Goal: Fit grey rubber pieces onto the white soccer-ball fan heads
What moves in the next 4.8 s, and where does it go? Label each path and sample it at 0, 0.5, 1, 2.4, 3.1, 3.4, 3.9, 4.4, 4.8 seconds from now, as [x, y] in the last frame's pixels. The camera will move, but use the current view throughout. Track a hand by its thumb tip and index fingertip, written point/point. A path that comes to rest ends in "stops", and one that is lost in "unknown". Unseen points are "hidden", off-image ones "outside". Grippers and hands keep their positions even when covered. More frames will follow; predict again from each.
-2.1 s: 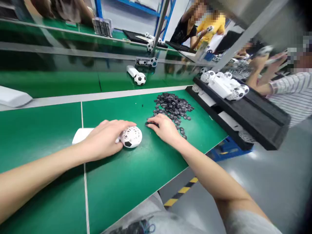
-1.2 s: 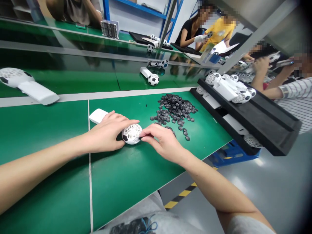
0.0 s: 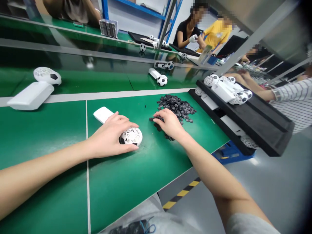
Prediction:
white soccer-ball handheld fan: [119, 127] [125, 125] [125, 124] [130, 131] [129, 132] [131, 129] [130, 130] [130, 130] [124, 129]
dark grey rubber pentagon piece: [152, 119] [151, 118] [133, 142] hidden hidden hidden hidden hidden hidden
dark grey rubber pentagon piece: hidden hidden hidden [157, 113] [128, 141] [126, 141] [124, 143] [125, 142] hidden
left hand: [137, 149]/[138, 129] [130, 148]/[139, 132] [134, 147]/[136, 136] [121, 151]/[130, 131] [121, 154]/[131, 132] [127, 145]/[130, 133] [125, 145]/[129, 134] [124, 145]/[129, 134] [117, 141]/[122, 131]
right hand: [154, 120]/[153, 118] [152, 120]/[149, 121] [134, 142]/[135, 142] [159, 114]/[154, 111] [131, 141]/[128, 143] [128, 141]/[129, 142] [124, 141]/[130, 140] [125, 140]/[129, 140] [136, 132]/[140, 129]

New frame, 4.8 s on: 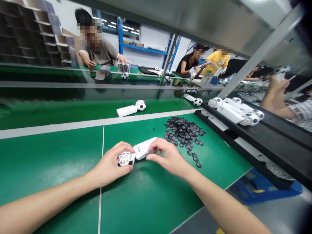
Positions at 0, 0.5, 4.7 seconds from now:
white soccer-ball handheld fan: [136, 153] [98, 108] [163, 102]
left hand: [129, 164]/[134, 154] [99, 109]/[94, 105] unknown
right hand: [147, 156]/[150, 152] [171, 156]/[172, 148] [183, 154]/[182, 152]

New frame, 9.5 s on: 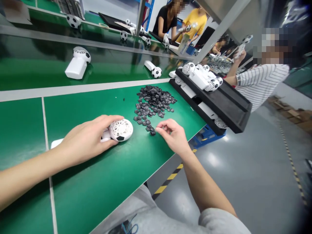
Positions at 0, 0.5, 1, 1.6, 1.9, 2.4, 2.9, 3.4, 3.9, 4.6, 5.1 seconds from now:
white soccer-ball handheld fan: [100, 136] [94, 135] [95, 135] [95, 135] [94, 134] [95, 134] [97, 132] [102, 130] [106, 130] [106, 128] [109, 130]
dark grey rubber pentagon piece: [120, 138] [111, 141] [112, 142] [108, 145] hidden hidden hidden hidden hidden hidden hidden
dark grey rubber pentagon piece: hidden [150, 132] [144, 130] [129, 140] [121, 144] [122, 142] [117, 149] hidden hidden hidden hidden
dark grey rubber pentagon piece: hidden hidden hidden hidden hidden hidden hidden [146, 128] [116, 149] [112, 149] [111, 150]
left hand: [117, 138]/[122, 119] [109, 137]/[120, 122] [106, 139]/[121, 122] [108, 144]/[121, 123] [124, 148]/[119, 125] [124, 145]/[120, 127] [120, 154]/[119, 128] [122, 153]/[119, 129] [110, 156]/[121, 135] [116, 151]/[120, 138] [117, 154]/[118, 138]
right hand: [154, 129]/[155, 130] [151, 133]/[152, 130] [144, 133]/[148, 134] [130, 141]/[128, 142] [121, 144]/[123, 143] [122, 141]/[126, 131] [151, 125]/[152, 124] [146, 127]/[145, 127] [121, 147]/[116, 150] [112, 148]/[117, 145] [148, 128]/[149, 127]

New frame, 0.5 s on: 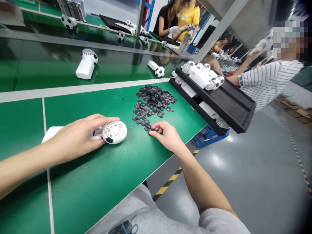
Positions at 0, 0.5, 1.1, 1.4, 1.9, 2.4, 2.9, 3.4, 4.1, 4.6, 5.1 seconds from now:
white soccer-ball handheld fan: [93, 134] [94, 134] [96, 134] [95, 133] [96, 133] [97, 131] [102, 129] [107, 128] [107, 127] [109, 128] [106, 131]
dark grey rubber pentagon piece: [150, 131] [143, 129] [127, 139] [118, 143] [120, 141] [114, 148] hidden hidden hidden hidden hidden
dark grey rubber pentagon piece: hidden hidden hidden hidden hidden hidden [145, 127] [113, 148] [110, 148] [109, 149] hidden
left hand: [107, 136]/[119, 121] [104, 138]/[120, 121] [106, 143]/[120, 123] [121, 147]/[118, 124] [122, 144]/[119, 126] [118, 153]/[117, 127] [119, 152]/[117, 128] [108, 155]/[120, 134] [113, 150]/[118, 137] [114, 154]/[117, 137] [98, 154]/[107, 135]
right hand: [150, 132]/[152, 130] [143, 132]/[147, 134] [127, 140]/[126, 141] [119, 144]/[121, 142] [120, 141]/[124, 131] [150, 124]/[151, 124] [145, 127]/[144, 126] [118, 146]/[113, 149] [110, 148]/[114, 144] [147, 127]/[148, 126] [144, 132]/[144, 131]

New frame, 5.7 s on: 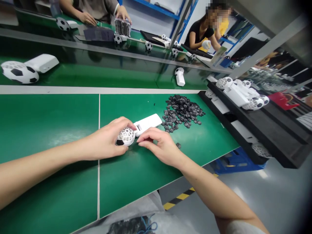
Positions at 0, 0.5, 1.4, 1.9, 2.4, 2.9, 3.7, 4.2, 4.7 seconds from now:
white soccer-ball handheld fan: [137, 130] [137, 129] [140, 127] [113, 64] [152, 68] stops
left hand: [127, 145]/[135, 132] [130, 142]/[135, 133] [130, 141]/[135, 132] [117, 79]/[112, 73] [124, 87]/[114, 69] [123, 88]/[116, 73] [124, 88]/[121, 77] [121, 86]/[119, 88] [122, 92]/[124, 96]
right hand: [141, 143]/[139, 144] [134, 139]/[136, 140] [132, 137]/[136, 139] [179, 149]/[180, 143] [173, 134]/[171, 134] [181, 132]/[178, 132] [179, 134]/[176, 129] [172, 137]/[167, 135] [173, 138]/[169, 136]

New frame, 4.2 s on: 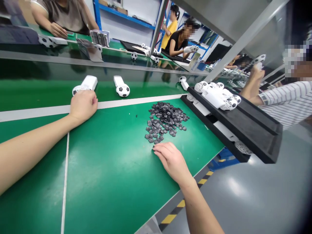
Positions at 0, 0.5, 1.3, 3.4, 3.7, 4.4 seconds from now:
white soccer-ball handheld fan: hidden hidden hidden hidden [61, 141] [115, 161]
dark grey rubber pentagon piece: [154, 149] [154, 149] [155, 148] [163, 143] [160, 145] [134, 162]
left hand: [97, 101]/[95, 103] [100, 107]/[102, 111] [98, 100]/[109, 91] unknown
right hand: [157, 153]/[152, 150] [158, 153]/[154, 150] [157, 153]/[154, 150] [166, 143]/[163, 140] [164, 147]/[160, 144] [137, 162]/[136, 161]

